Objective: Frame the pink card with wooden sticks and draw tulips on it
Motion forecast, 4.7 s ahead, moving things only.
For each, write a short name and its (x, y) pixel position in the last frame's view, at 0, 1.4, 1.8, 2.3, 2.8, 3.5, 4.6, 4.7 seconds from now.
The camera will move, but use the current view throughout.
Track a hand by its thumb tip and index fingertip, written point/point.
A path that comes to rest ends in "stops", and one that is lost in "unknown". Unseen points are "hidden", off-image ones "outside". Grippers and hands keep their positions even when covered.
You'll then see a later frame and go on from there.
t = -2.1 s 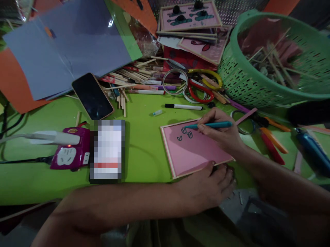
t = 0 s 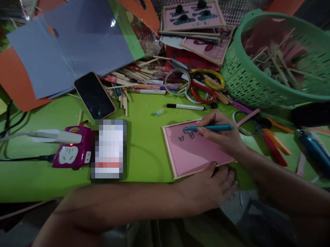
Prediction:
teal marker pen: (209, 128) (210, 128) (215, 127) (207, 136) (206, 137) (206, 136) (208, 135) (209, 135)
right hand: (195, 130)/(203, 128) (196, 129)/(204, 128) (202, 126)/(208, 125) (195, 138)/(201, 137) (191, 139)/(200, 138) (192, 138)/(200, 137) (194, 137)/(202, 136) (195, 136)/(203, 134)

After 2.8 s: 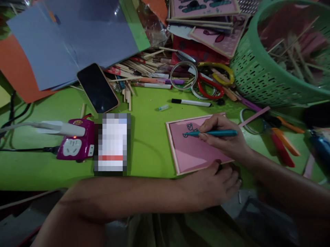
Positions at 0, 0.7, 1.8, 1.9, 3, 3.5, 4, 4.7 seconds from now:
right hand: (196, 136)/(205, 134) (197, 135)/(205, 133) (199, 134)/(207, 133) (200, 132)/(209, 131) (197, 133)/(207, 132) (202, 131)/(210, 131) (198, 135)/(206, 134) (195, 136)/(203, 134)

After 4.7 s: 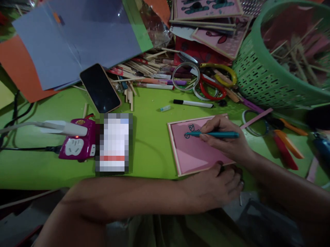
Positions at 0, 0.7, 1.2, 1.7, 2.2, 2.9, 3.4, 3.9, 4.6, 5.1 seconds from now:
teal marker pen: (213, 134) (213, 135) (213, 135) (226, 127) (262, 122) (229, 124) (233, 123) (227, 123) (221, 122) hidden
left hand: (231, 189)/(241, 182) (231, 189)/(242, 182) (231, 189)/(241, 182) (230, 188)/(241, 181) (225, 185)/(239, 176) (224, 185)/(238, 177) (224, 185)/(238, 177) (222, 185)/(237, 177) (222, 185)/(231, 173) (314, 141)/(306, 129)
right hand: (197, 137)/(205, 135) (198, 137)/(204, 135) (198, 138)/(204, 135) (211, 128)/(218, 125) (251, 120)/(248, 116) (217, 123)/(215, 123) (222, 120)/(219, 123) (218, 118)/(215, 123) (215, 117)/(209, 123) unknown

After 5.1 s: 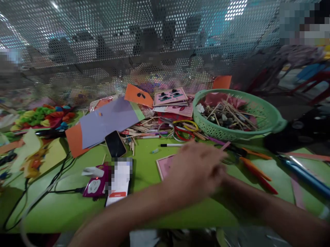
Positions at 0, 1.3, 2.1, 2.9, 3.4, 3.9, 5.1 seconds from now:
pink framed card with black stones and teal drawings: (170, 96) (169, 91) (169, 89) (170, 83) (172, 87) (172, 88) (174, 92)
purple framed card with black stones: (170, 104) (170, 104) (170, 104) (173, 87) (177, 91) (177, 93) (177, 96)
left hand: (221, 164)/(223, 158) (160, 95)/(162, 94) (161, 93)/(162, 93) (164, 90)/(162, 91) (167, 93)/(166, 93) (167, 94)/(168, 93) (170, 98)/(169, 99)

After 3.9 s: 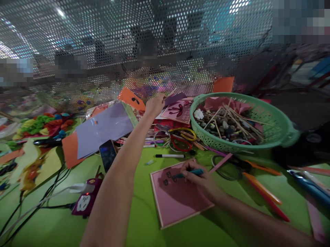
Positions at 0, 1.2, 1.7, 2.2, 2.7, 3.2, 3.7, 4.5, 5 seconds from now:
teal marker pen: (188, 174) (188, 174) (195, 174) (194, 173) (191, 173) (192, 173) (196, 175) (191, 181) (188, 184)
pink framed card with black stones and teal drawings: (168, 94) (171, 98) (174, 102) (174, 100) (172, 99) (171, 102) (151, 126) stops
purple framed card with black stones: (174, 99) (174, 102) (183, 103) (183, 101) (176, 102) (177, 107) (175, 111) stops
left hand: (162, 101)/(164, 98) (166, 105)/(166, 104) (171, 108)/(169, 105) (169, 109)/(169, 105) (166, 103)/(167, 105) (165, 111)/(168, 106) (165, 148)/(167, 150) (170, 220)/(174, 214) (171, 221)/(175, 214)
right hand: (181, 170)/(184, 176) (181, 170)/(185, 177) (185, 170)/(189, 175) (185, 169)/(189, 175) (183, 169)/(187, 175) (183, 169)/(187, 176) (186, 171)/(190, 174) (181, 182)/(188, 180) (176, 185)/(186, 184)

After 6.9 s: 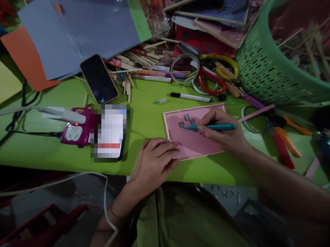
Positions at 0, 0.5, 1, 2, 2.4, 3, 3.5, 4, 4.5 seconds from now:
teal marker pen: (210, 128) (213, 127) (216, 128) (222, 124) (220, 123) (209, 129) stops
right hand: (193, 128)/(203, 128) (196, 127)/(205, 128) (199, 128)/(208, 130) (208, 122)/(213, 123) (205, 121)/(210, 121) (193, 130)/(204, 130) (193, 131)/(202, 130) (194, 131)/(202, 131) (197, 131)/(204, 132)

